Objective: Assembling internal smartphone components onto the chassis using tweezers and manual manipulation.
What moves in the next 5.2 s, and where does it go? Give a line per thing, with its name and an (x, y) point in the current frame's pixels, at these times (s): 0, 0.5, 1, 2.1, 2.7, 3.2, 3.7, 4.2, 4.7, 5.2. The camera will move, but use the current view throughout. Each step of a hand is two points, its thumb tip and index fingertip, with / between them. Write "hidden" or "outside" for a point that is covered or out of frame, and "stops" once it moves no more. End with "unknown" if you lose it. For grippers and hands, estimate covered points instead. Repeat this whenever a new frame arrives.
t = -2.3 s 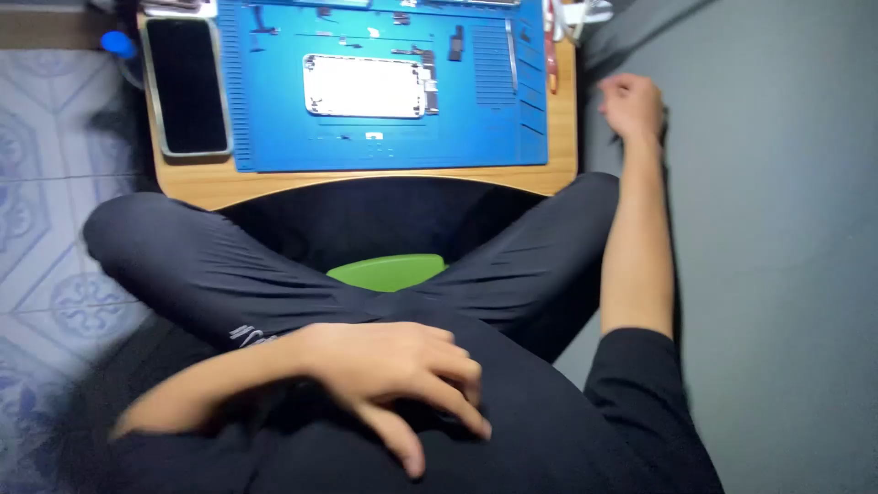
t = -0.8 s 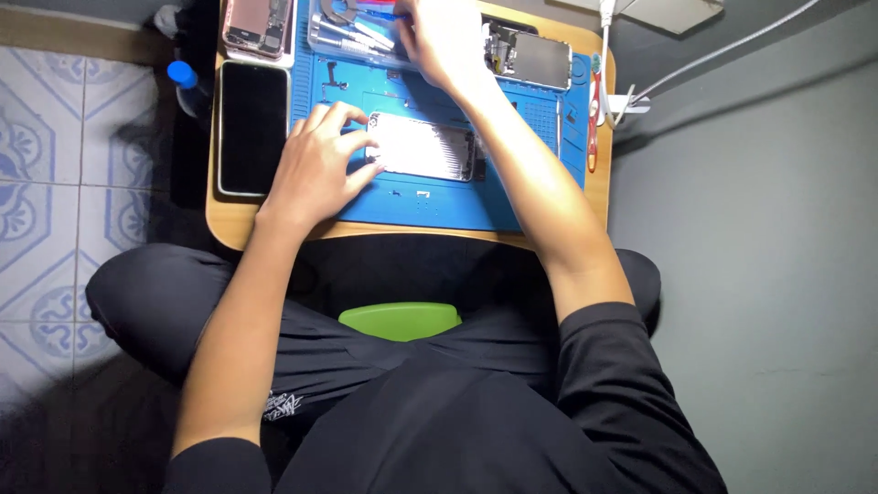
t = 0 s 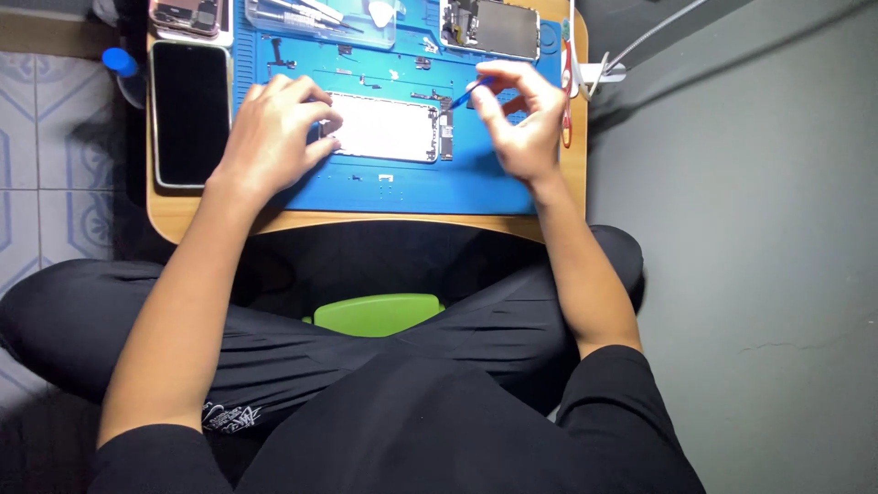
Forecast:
blue precision screwdriver: (464, 97) (427, 147) (421, 142) (372, 108) (356, 114) (353, 113) (351, 111) (348, 113) (351, 106) (351, 105)
left hand: (338, 143)/(332, 126) (342, 151)/(339, 131) (347, 154)/(345, 113) (349, 152)/(350, 97) (338, 152)/(349, 92) (337, 152)/(349, 89) (335, 151)/(349, 91) (338, 147)/(345, 97) (340, 142)/(347, 82) (343, 142)/(347, 82)
right hand: (478, 89)/(478, 70) (420, 147)/(426, 137) (414, 149)/(416, 130) (365, 111)/(373, 88) (351, 117)/(358, 97) (347, 118)/(354, 97) (345, 118)/(352, 97) (341, 118)/(343, 100) (347, 107)/(351, 90) (346, 107)/(350, 89)

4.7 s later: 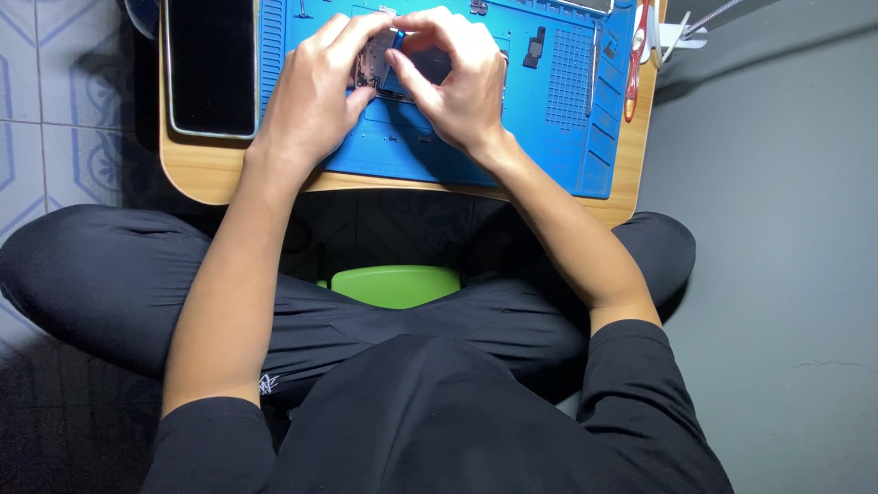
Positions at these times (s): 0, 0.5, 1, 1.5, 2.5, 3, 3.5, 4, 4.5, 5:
right hand: (390, 49)/(397, 27) (389, 49)/(396, 25) (387, 50)/(397, 27) (389, 49)/(396, 27) (389, 49)/(399, 26) (388, 49)/(397, 26) (390, 43)/(398, 28) (377, 33)/(386, 21) (383, 36)/(396, 21) (386, 41)/(394, 22)

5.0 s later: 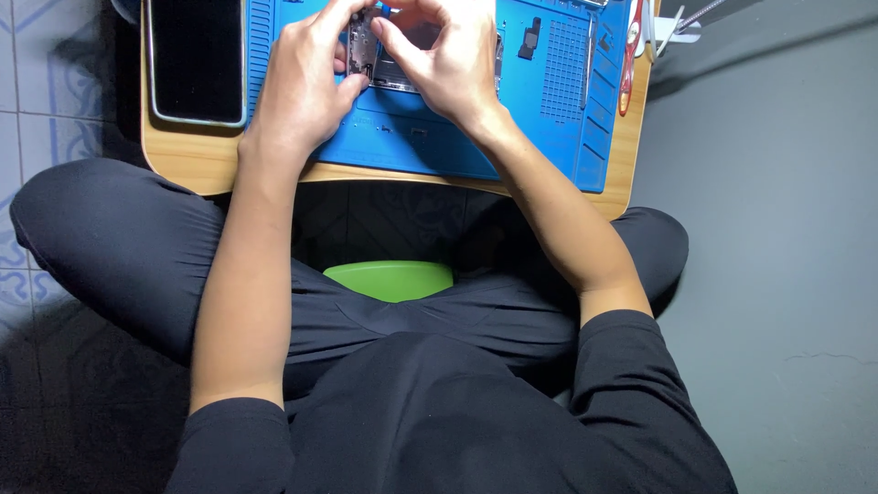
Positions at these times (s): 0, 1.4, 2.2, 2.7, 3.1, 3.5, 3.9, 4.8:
blue precision screwdriver: (384, 16) (386, 24) (382, 26) (382, 33) (380, 37) (395, 26) (417, 12) (475, 24)
open smartphone chassis: (406, 55) (409, 54) (411, 55) (412, 56) (413, 58) (415, 56) (415, 57) (420, 66)
left hand: (366, 75)/outside (366, 80)/(372, 3) (366, 80)/(377, 3) (360, 77)/(376, 8) (367, 78)/(378, 9) (367, 78)/(381, 6) (371, 81)/(380, 3) (384, 9)/(385, 6)
right hand: (378, 23)/(387, 4) (380, 22)/(377, 3) (377, 28)/(373, 8) (383, 36)/(376, 12) (372, 44)/(372, 16) (393, 33)/(389, 7) (415, 14)/outside (504, 4)/outside

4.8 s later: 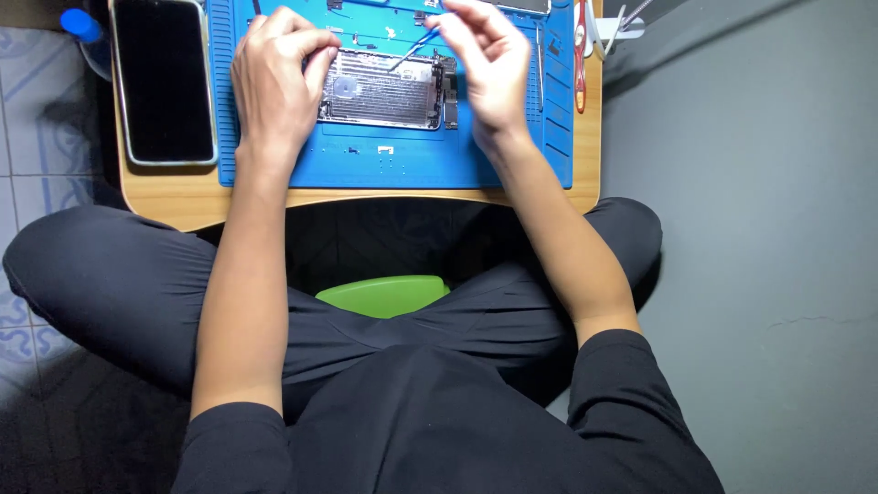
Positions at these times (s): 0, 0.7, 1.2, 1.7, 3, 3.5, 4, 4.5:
blue precision screwdriver: (417, 47) (460, 70) (443, 80) (442, 82) hidden hidden hidden hidden
left hand: (335, 43)/(336, 40) (381, 78)/(380, 59) (411, 104)/(410, 98) (412, 106)/(411, 100) (428, 120)/(419, 118) (419, 116)/(408, 115) (412, 112)/(409, 110) (413, 110)/(408, 111)
right hand: (440, 26)/(443, 4) (492, 54)/(500, 37) (471, 64)/(478, 48) (470, 64)/(478, 49) unknown

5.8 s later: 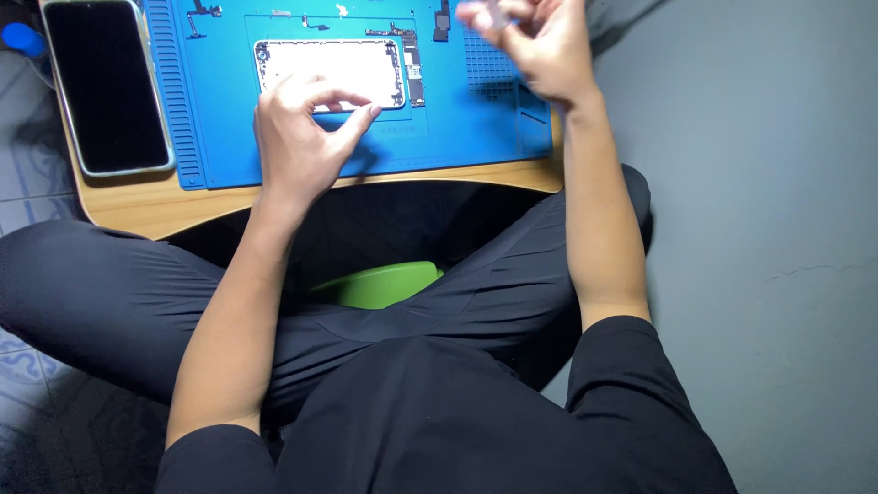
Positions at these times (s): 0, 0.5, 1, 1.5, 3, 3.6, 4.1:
metal tweezers: (491, 16) (476, 34) (446, 43) (443, 44) outside outside hidden
left hand: (379, 101)/(370, 107) (385, 104)/(374, 107) (393, 111)/(383, 102) (396, 112)/(386, 102) (363, 94)/(363, 92) stops
right hand: (477, 21)/(475, 1) (451, 55)/(461, 51) (417, 62)/(416, 67) (412, 62)/(411, 69) outside/(498, 9) outside (520, 2)/outside

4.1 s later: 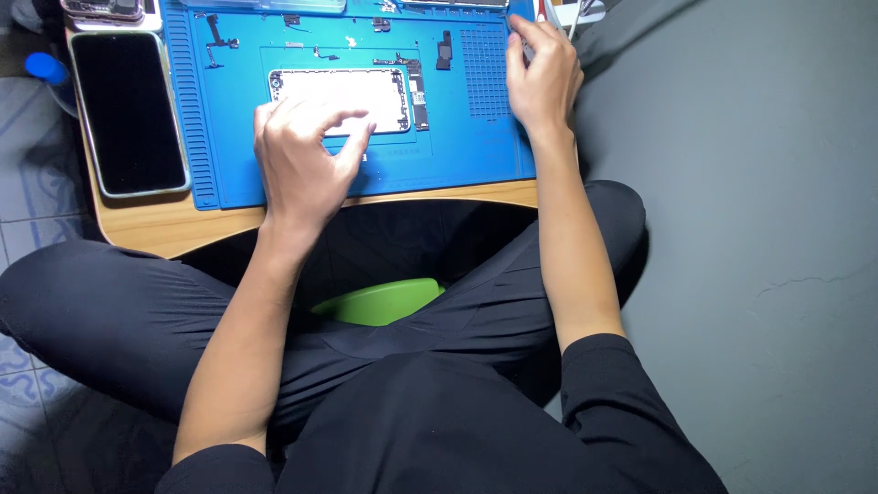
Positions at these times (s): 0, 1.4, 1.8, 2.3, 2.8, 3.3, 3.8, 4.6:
blue precision screwdriver: hidden hidden hidden hidden hidden (326, 75) (277, 73) (277, 66)
left hand: (370, 117)/(366, 114) (294, 139)/(282, 70) (295, 140)/(285, 84) (293, 145)/(282, 54) (293, 148)/(280, 65) (287, 139)/(275, 52) (275, 139)/(275, 57) (275, 137)/(274, 55)
right hand: (517, 34)/(512, 15) (473, 47)/(475, 55) (408, 46)/(414, 55) unknown

